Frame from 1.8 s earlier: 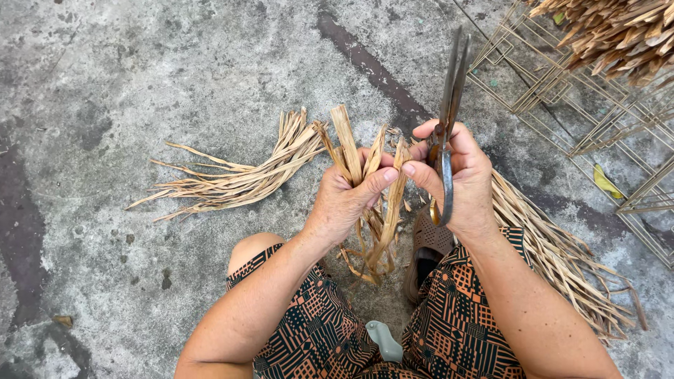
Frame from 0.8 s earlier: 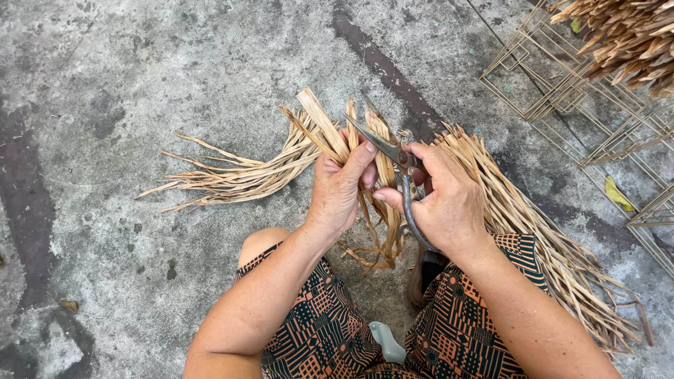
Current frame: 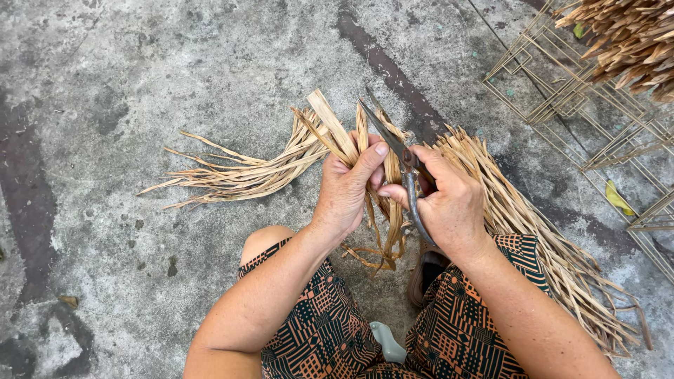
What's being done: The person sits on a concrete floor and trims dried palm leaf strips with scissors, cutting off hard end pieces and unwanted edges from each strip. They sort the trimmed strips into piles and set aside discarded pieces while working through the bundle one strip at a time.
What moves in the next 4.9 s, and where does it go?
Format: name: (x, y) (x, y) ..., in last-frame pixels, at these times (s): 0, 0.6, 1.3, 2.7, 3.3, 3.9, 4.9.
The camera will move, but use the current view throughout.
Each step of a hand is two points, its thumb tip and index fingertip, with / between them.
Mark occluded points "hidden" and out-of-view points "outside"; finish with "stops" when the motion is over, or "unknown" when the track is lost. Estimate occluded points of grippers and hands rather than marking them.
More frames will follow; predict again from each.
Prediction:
large metal scissors: (406, 158) (421, 157) (450, 144) (472, 136) (486, 133) (430, 162) (609, 183)
handful of dried palm strips: (369, 179) (375, 180) (397, 191) (403, 198) (393, 195) (381, 190) (509, 151)
left hand: (381, 147)/(382, 146) (388, 154)/(391, 148) (410, 180)/(409, 171) (429, 193)/(431, 152) (412, 175)/(424, 152) (381, 148)/(397, 139) (411, 180)/(403, 178)
right hand: (379, 195)/(413, 149) (396, 181)/(409, 146) (412, 172)/(435, 138) (431, 159)/(452, 131) (443, 151)/(467, 123) (401, 180)/(419, 142) (631, 151)/(626, 159)

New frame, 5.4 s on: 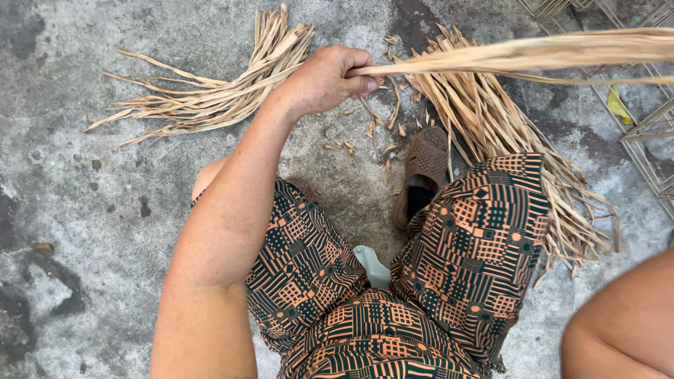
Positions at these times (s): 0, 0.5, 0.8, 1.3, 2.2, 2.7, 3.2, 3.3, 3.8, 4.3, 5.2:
large metal scissors: (591, 59) (562, 51) (546, 47) (482, 13) (400, 32) (387, 29) outside outside (451, 2) outside (476, 17)
handful of dried palm strips: (548, 53) (544, 108) (542, 130) hidden hidden hidden hidden hidden hidden hidden hidden
handful of dried palm strips: hidden hidden hidden hidden hidden outside (372, 64) (376, 64) (400, 59) (394, 61) (358, 65)
left hand: (375, 88)/(369, 86) (355, 82)/(351, 55) (329, 51)/(326, 29) outside (249, 69)/(248, 63) (210, 12)/(217, 8) (371, 84)/(377, 45) (383, 78)/(381, 26) (404, 75)/(412, 21) (389, 44)/(405, 40) (383, 60)/(382, 55)

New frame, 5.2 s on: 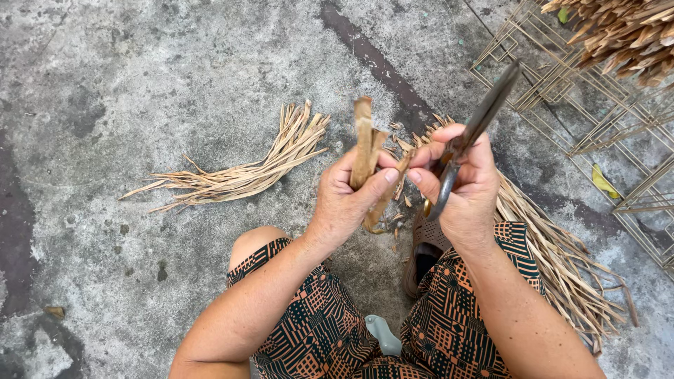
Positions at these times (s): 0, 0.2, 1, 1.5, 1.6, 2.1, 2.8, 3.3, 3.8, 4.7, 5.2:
large metal scissors: (459, 145) (457, 148) (464, 151) (469, 147) (467, 146) (404, 159) (397, 169) (425, 149) (454, 145) (450, 133) (440, 138)
handful of dried palm strips: (371, 174) (370, 176) (383, 180) (383, 178) (385, 181) (351, 170) (353, 172) (375, 179) (398, 177) (385, 174) (362, 171)
left hand: (391, 171)/(390, 166) (394, 174)/(395, 166) (395, 178)/(389, 174) (403, 184)/(396, 172) (408, 192)/(400, 178) (369, 153)/(367, 146) (370, 154)/(370, 147) (385, 172)/(392, 153) (412, 187)/(397, 180) (386, 159)/(379, 168) (387, 167)/(385, 148)
right hand: (411, 173)/(440, 135) (409, 175)/(435, 136) (411, 178)/(439, 140) (413, 174)/(442, 139) (416, 169)/(445, 136) (378, 210)/(402, 147) (375, 202)/(388, 160) (389, 177)/(406, 145) (410, 166)/(440, 134) (412, 166)/(426, 134) (407, 168)/(421, 136)

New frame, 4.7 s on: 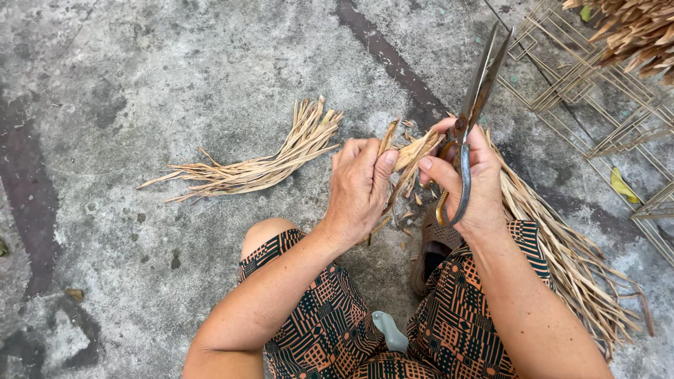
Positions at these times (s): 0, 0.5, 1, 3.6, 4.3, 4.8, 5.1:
large metal scissors: (461, 128) (452, 134) (416, 155) hidden (476, 127) (427, 146) (411, 147)
handful of dried palm strips: (395, 168) (372, 165) (346, 159) hidden hidden hidden hidden
loose bundle of dried palm strips: (272, 169) (272, 169) (272, 169) (272, 169) (272, 169) (251, 134) (269, 189)
left hand: (396, 152)/(388, 162) (397, 161)/(396, 143) (369, 152)/(369, 138) (299, 119)/(324, 127) (283, 161)/(271, 140) (289, 175)/(277, 144) (299, 208)/(288, 181)
right hand: (422, 161)/(437, 130) (417, 163)/(432, 131) (398, 188)/(404, 154) unknown

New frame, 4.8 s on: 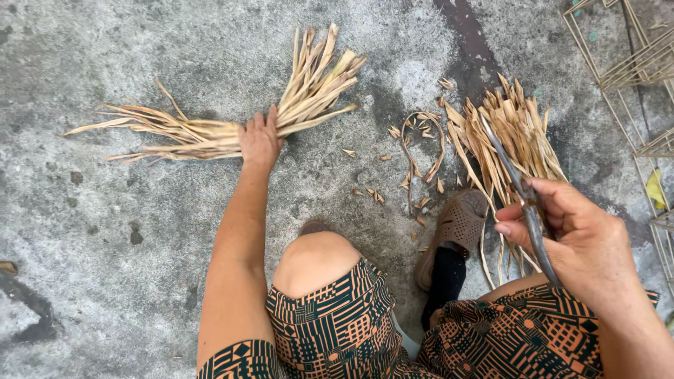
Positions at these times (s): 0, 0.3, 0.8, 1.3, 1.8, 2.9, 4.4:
large metal scissors: (524, 192) (503, 192) (469, 196) (507, 201) outside outside outside
handful of dried palm strips: hidden hidden hidden (260, 164) (486, 271) (507, 262) (493, 287)
loose bundle of dried palm strips: (256, 135) (275, 199) (282, 203) (293, 206) stops
left hand: (287, 144)/(272, 99) (299, 190)/(286, 154) (303, 177)/(299, 170) (272, 176)/(280, 164) (496, 299)/(506, 264) (525, 281)/(532, 254) (502, 252)/(517, 221)
right hand: (508, 229)/(519, 185) (490, 229)/(503, 185) (462, 237)/(472, 194) (479, 227)/(487, 189) (583, 303)/(613, 219) (641, 287)/outside (601, 299)/(663, 255)

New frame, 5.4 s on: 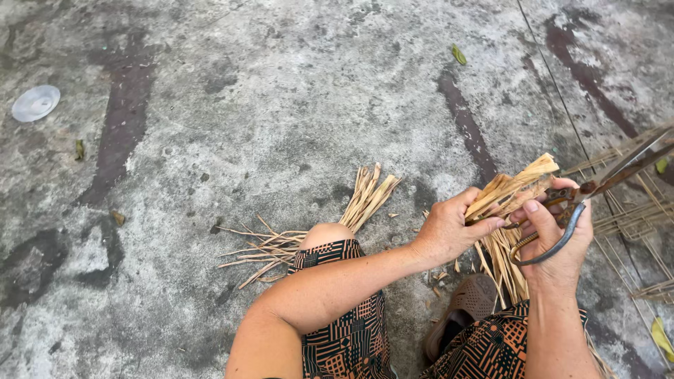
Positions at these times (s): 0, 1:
large metal scissors: (584, 192) (523, 186)
handful of dried palm strips: (495, 202) (430, 201)
left hand: (502, 225)/(491, 212) (455, 205)/(454, 195)
right hand: (528, 204)/(553, 186) (485, 197)/(507, 178)

